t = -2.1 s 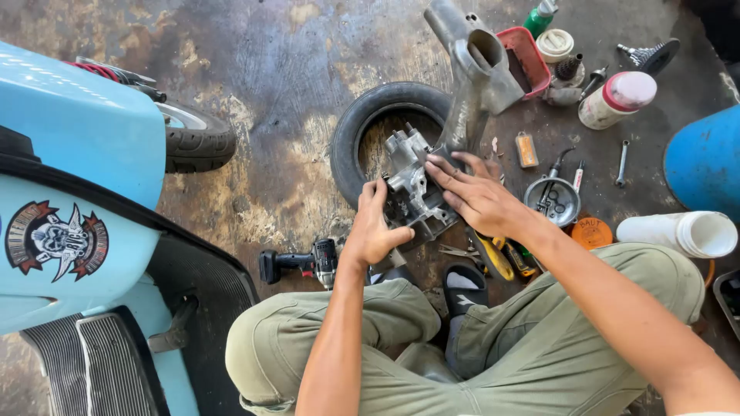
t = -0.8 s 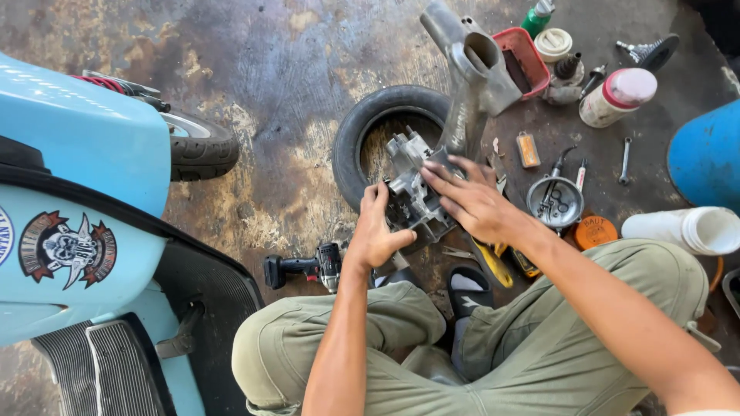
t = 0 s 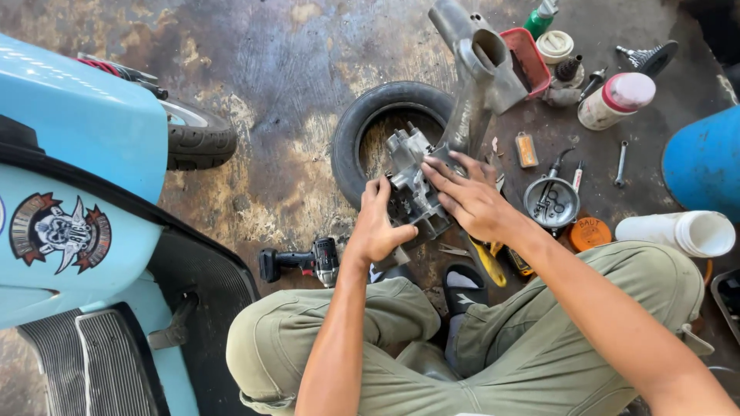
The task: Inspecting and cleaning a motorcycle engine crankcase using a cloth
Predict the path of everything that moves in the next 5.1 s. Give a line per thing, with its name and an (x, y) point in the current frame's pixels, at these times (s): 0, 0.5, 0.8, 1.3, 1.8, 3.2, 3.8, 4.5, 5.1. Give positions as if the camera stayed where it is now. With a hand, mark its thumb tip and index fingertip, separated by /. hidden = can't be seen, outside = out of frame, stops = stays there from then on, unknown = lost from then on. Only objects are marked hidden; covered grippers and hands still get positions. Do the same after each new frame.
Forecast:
right hand: (441, 197)/(424, 167) (446, 211)/(429, 179) (445, 212)/(428, 180) (438, 201)/(419, 169) (429, 197)/(412, 165) (432, 212)/(414, 181) (435, 215)/(416, 184) (424, 202)/(405, 171) (429, 193)/(412, 163)

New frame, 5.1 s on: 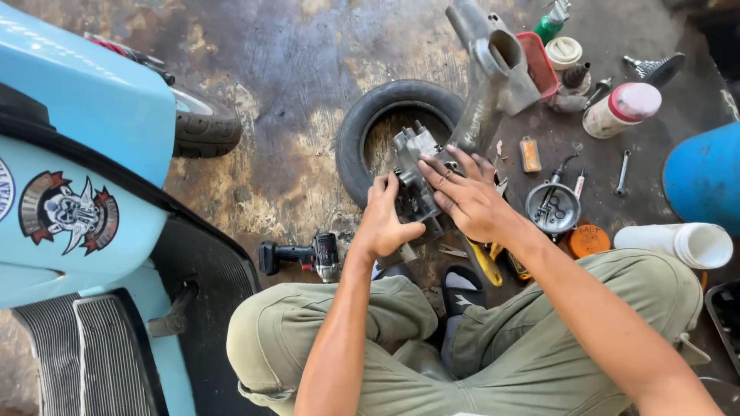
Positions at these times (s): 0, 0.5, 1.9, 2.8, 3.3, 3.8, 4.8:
small dark abrasive block: (445, 162) (453, 173) (456, 179) (457, 173) (460, 176) (453, 164) (459, 183)
right hand: (436, 196)/(420, 165) (444, 208)/(428, 176) (450, 224)/(432, 192) (450, 213)/(433, 180) (454, 213)/(437, 181) (445, 199)/(429, 165) (453, 224)/(436, 191)

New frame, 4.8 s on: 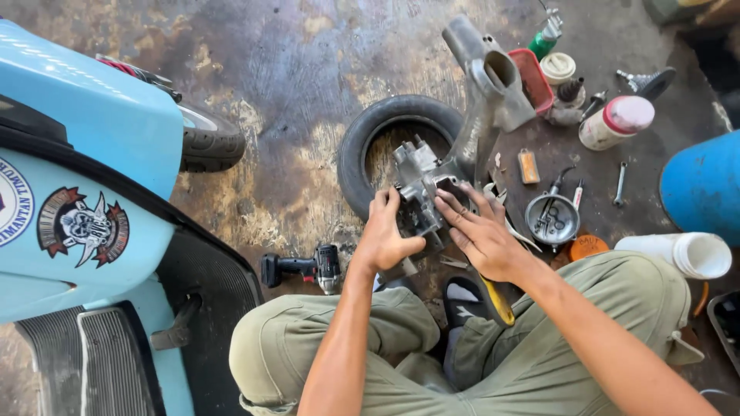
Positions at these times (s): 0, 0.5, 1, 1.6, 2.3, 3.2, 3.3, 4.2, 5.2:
gray aluminum engine crankcase: (453, 163) (454, 162) (456, 161) (457, 160) (457, 157) (454, 159) (457, 160) (464, 158) (468, 152)
small dark abrasive block: (457, 192) (456, 180) (457, 176) (453, 177) (458, 179) (455, 178) (462, 188) (473, 198) (515, 182)
left hand: (422, 246)/(397, 190) (423, 243)/(397, 188) (427, 244)/(399, 188) (426, 242)/(400, 186) (425, 238)/(401, 182) (425, 240)/(399, 184) (423, 241)/(400, 186) (422, 238)/(396, 183) (420, 230)/(397, 174)
right hand: (452, 232)/(434, 200) (449, 215)/(434, 184) (449, 210)/(435, 180) (446, 211)/(430, 180) (453, 214)/(436, 183) (449, 212)/(432, 183) (457, 224)/(440, 193) (461, 203)/(460, 174) (515, 204)/(510, 199)

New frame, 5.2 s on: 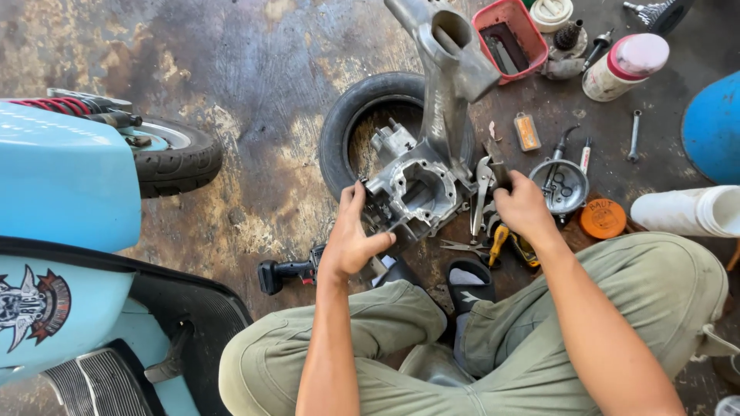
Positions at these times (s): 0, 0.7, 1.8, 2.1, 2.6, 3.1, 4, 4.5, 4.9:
small dark abrasive block: (498, 169) (488, 176) (424, 173) (426, 171) (410, 175) (422, 172) (465, 182) (446, 176) (454, 180)
right hand: (501, 193)/(496, 187) (490, 193)/(494, 177) (398, 182)/(407, 165) (420, 159)/(417, 160) (415, 182)/(408, 167) (419, 185)/(422, 164) (466, 188)/(459, 169) (459, 191)/(429, 171) (476, 208)/(441, 182)

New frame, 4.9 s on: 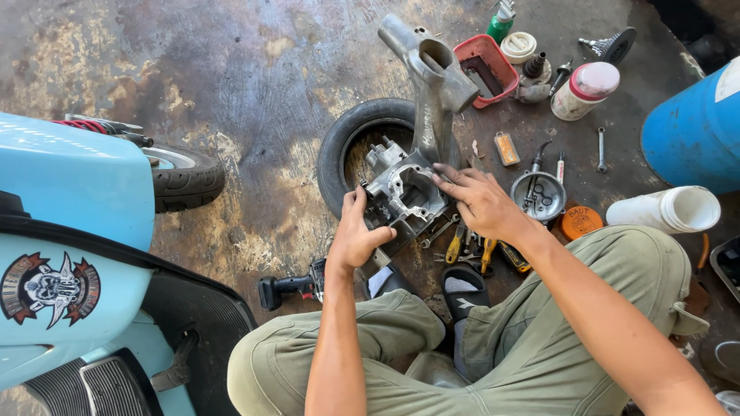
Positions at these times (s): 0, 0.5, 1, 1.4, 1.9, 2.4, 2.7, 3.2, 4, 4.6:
small dark abrasive block: (444, 177) (449, 183) (445, 204) (431, 205) (423, 190) (450, 189) (416, 182) (418, 173) (451, 158) (470, 141)
right hand: (465, 201)/(433, 179) (460, 210)/(438, 172) (441, 236)/(414, 207) (436, 234)/(401, 210) (436, 225)/(395, 198) (453, 204)/(432, 167) (392, 199)/(406, 156) (412, 173)/(407, 167) (457, 165)/(436, 153) (445, 157)/(465, 130)

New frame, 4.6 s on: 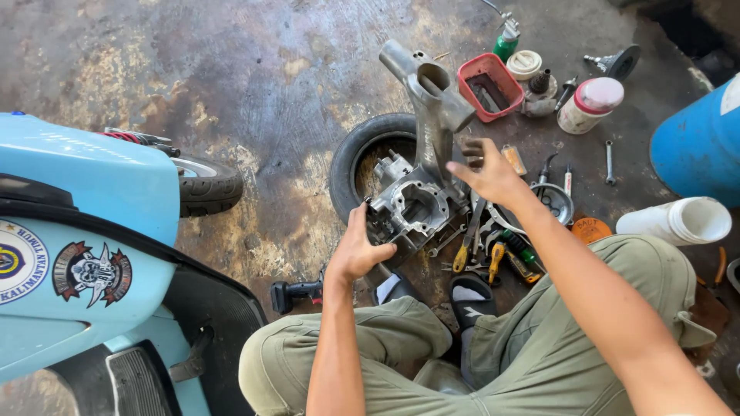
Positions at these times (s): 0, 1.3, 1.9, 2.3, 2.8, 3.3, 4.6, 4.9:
gray aluminum engine crankcase: (427, 171) (440, 170) (432, 182) (430, 193) (441, 199) (438, 200) (434, 201) (432, 201)
left hand: (393, 250)/(367, 205) (334, 108)/(354, 133) (310, 122)/(342, 142) (292, 171)/(316, 177) (363, 166)/(362, 173) (361, 167)/(355, 176) stops
right hand: (448, 166)/(469, 142) (451, 152)/(460, 165) (438, 151)/(470, 169) (440, 165)/(467, 178) (458, 186)/(472, 207) (453, 180)/(470, 200) (441, 184)/(462, 204) (441, 181)/(461, 203)

